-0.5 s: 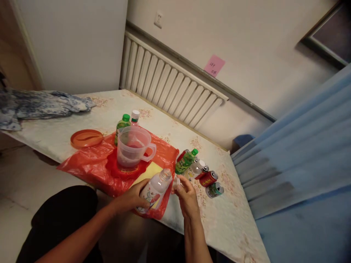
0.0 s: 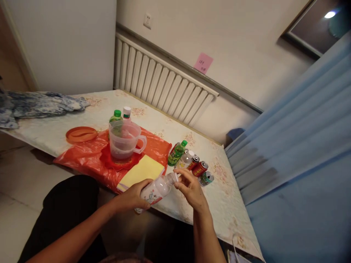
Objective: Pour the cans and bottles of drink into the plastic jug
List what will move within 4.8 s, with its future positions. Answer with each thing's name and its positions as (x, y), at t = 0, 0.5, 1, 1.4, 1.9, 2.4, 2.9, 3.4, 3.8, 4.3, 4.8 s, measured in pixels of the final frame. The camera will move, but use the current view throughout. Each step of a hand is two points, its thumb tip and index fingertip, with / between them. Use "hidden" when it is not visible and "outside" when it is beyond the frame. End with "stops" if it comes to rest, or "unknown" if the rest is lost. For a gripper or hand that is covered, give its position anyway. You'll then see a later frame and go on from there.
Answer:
right hand: (173, 183)/(173, 172) (173, 188)/(172, 177) (171, 186)/(171, 180) (172, 179)/(171, 178) (172, 183)/(173, 174) (175, 182)/(174, 174) (175, 180)/(174, 173) (174, 181)/(174, 172) (176, 180)/(175, 172) (174, 182)/(174, 174) (176, 179)/(175, 167)

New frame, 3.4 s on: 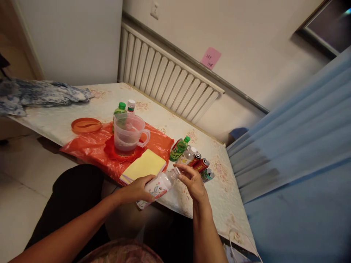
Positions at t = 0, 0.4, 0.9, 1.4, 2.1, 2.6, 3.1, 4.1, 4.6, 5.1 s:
clear bottle with pink and white label: (159, 186) (159, 186) (159, 187) (159, 186) (162, 184) (167, 177) (179, 181) (196, 166) stops
white bottle cap: (177, 172) (179, 171) (177, 173) (178, 171) (180, 171) (182, 163) (192, 168) (205, 158) stops
left hand: (152, 198)/(159, 182) (152, 198)/(159, 182) (152, 199)/(159, 182) (152, 198)/(159, 181) (156, 197)/(162, 180) (162, 190)/(165, 173) unknown
right hand: (177, 175)/(176, 166) (179, 174)/(178, 166) (176, 176)/(176, 168) (178, 173)/(178, 162) (179, 172)/(182, 162) (167, 186)/(173, 170) (173, 188)/(177, 181) (193, 168)/(197, 166) (190, 169)/(196, 167) (189, 171)/(194, 169)

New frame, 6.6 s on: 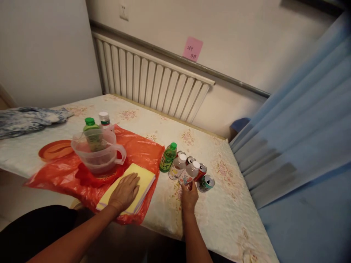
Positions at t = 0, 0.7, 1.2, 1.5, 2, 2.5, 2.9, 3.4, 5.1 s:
green tea bottle: (93, 134) (93, 134) (93, 134) (93, 134) (87, 142) (108, 113) (149, 156) (132, 184) (124, 193)
green bottle cap: (90, 121) (90, 121) (90, 121) (90, 121) (90, 128) (120, 101) (159, 143) (123, 168) hidden
left hand: (138, 185)/(140, 178) (135, 187)/(139, 180) (130, 192)/(138, 185) (128, 194)/(135, 187) (126, 192)/(134, 187) (128, 191)/(137, 186) (131, 191)/(135, 168) (123, 201)/(133, 182) (97, 212)/(117, 190)
right hand: (184, 182)/(188, 180) (184, 187)/(190, 185) (152, 161)/(158, 158) (101, 128)/(102, 122) (85, 130)/(84, 128) (105, 104)/(116, 101) (151, 146)/(156, 142) (122, 171)/(120, 171) (117, 156)/(122, 154)

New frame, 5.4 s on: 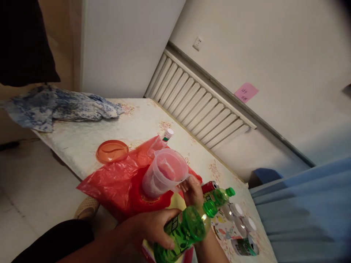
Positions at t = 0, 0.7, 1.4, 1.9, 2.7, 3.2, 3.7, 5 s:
translucent plastic jug: (165, 174) (210, 169) (221, 184) (220, 185) (221, 184) stops
green tea bottle: (184, 232) (174, 181) (169, 175) (168, 176) stops
left hand: (174, 254)/(187, 230) (170, 195)/(175, 177) (166, 187)/(168, 171) (165, 188)/(167, 173) (165, 188)/(167, 176) stops
right hand: (188, 174)/(187, 186) (240, 164)/(243, 178) (246, 166)/(251, 179) (238, 164)/(245, 176) (233, 161)/(244, 171) (231, 159)/(247, 169) (230, 159)/(245, 168) (229, 159)/(245, 167)

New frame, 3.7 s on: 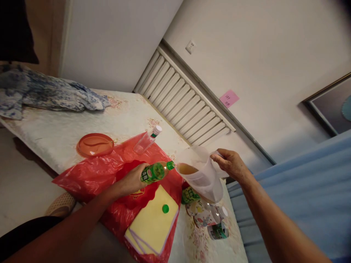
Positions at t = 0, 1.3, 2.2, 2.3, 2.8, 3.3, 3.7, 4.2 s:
translucent plastic jug: (201, 175) (202, 174) (201, 174) (201, 174) (201, 174) (191, 174) (177, 165) (155, 168)
green tea bottle: (154, 172) (154, 173) (154, 174) (154, 174) (154, 173) (152, 170) (146, 156) (137, 151)
left hand: (150, 181)/(152, 170) (152, 181)/(151, 171) (152, 181)/(151, 171) (151, 181)/(151, 172) (151, 181)/(151, 173) (147, 180)/(150, 168) (145, 167)/(142, 154) (137, 164)/(131, 149)
right hand: (209, 154)/(221, 163) (208, 154)/(221, 161) (207, 154)/(219, 162) (207, 154)/(218, 162) (206, 154)/(219, 161) (211, 158)/(217, 170) (204, 159)/(203, 169) (179, 170)/(178, 181)

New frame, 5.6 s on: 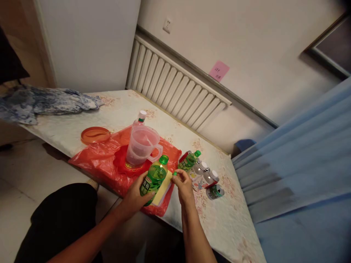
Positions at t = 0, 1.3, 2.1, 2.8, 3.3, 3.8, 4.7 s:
green tea bottle: (154, 180) (174, 198) (176, 199) (176, 200) (181, 192) (196, 204) (216, 191)
green bottle cap: (175, 175) (199, 187) (193, 184) (200, 188) (197, 179) (216, 191) (230, 185)
left hand: (153, 190)/(152, 174) (170, 214)/(170, 192) (171, 215)/(172, 194) (172, 215)/(173, 194) (177, 206)/(175, 187) (179, 202)/(180, 187) (162, 180)/(162, 174)
right hand: (173, 176)/(175, 172) (194, 187)/(199, 183) (203, 189)/(202, 175) (197, 188)/(200, 177) (179, 204)/(184, 186) (195, 205)/(199, 197) (213, 190)/(218, 188)

